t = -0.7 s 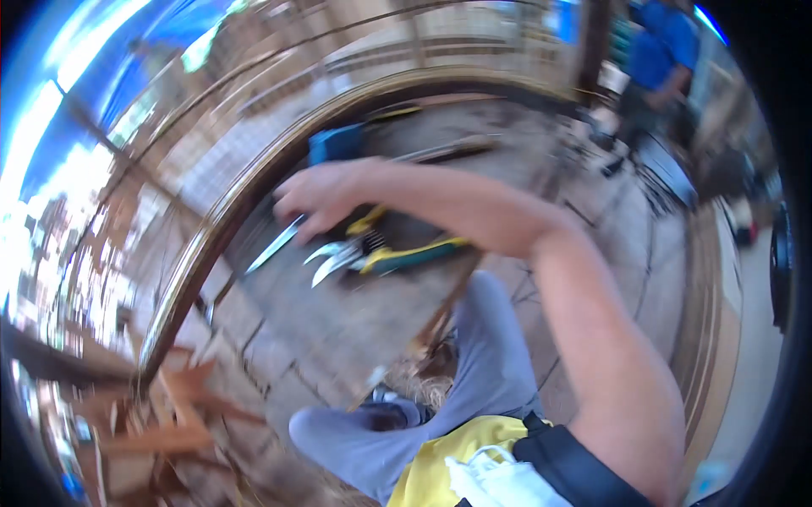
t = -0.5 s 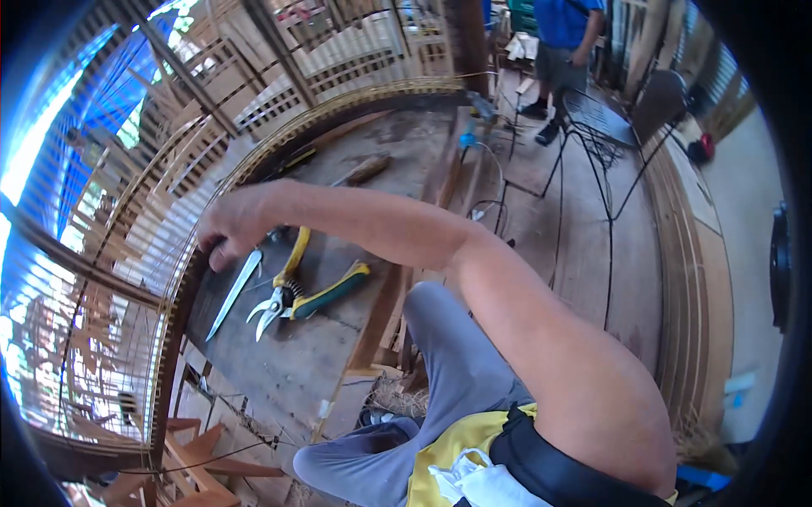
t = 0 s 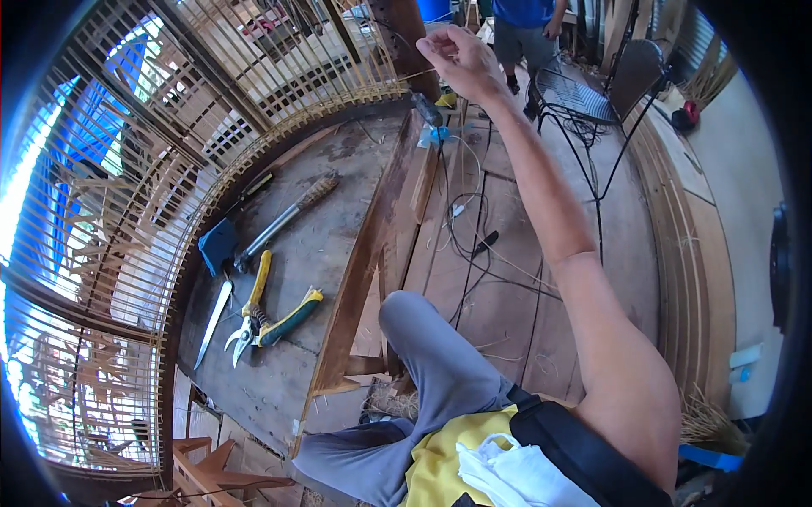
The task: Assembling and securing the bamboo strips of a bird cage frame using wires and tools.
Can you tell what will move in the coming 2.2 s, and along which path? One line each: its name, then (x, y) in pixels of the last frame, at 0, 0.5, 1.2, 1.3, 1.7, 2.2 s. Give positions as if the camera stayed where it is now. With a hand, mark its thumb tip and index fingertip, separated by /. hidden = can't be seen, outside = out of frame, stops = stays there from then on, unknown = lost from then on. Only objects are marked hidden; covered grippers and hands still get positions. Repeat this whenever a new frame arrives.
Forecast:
thin bamboo binding strip: (416, 74) (389, 89) (405, 82) (407, 83) (407, 85) (531, 134)
left hand: (255, 478)/(257, 476) (186, 468)/(177, 458) (395, 116)/(382, 79) (400, 110)/(385, 74) (407, 110)/(389, 80) (399, 111)/(383, 83)
right hand: (416, 47)/(429, 43) (386, 73)/(395, 64) (412, 76)/(436, 77) (415, 77)/(437, 76) (417, 84)/(434, 62) (655, 239)/(659, 249)

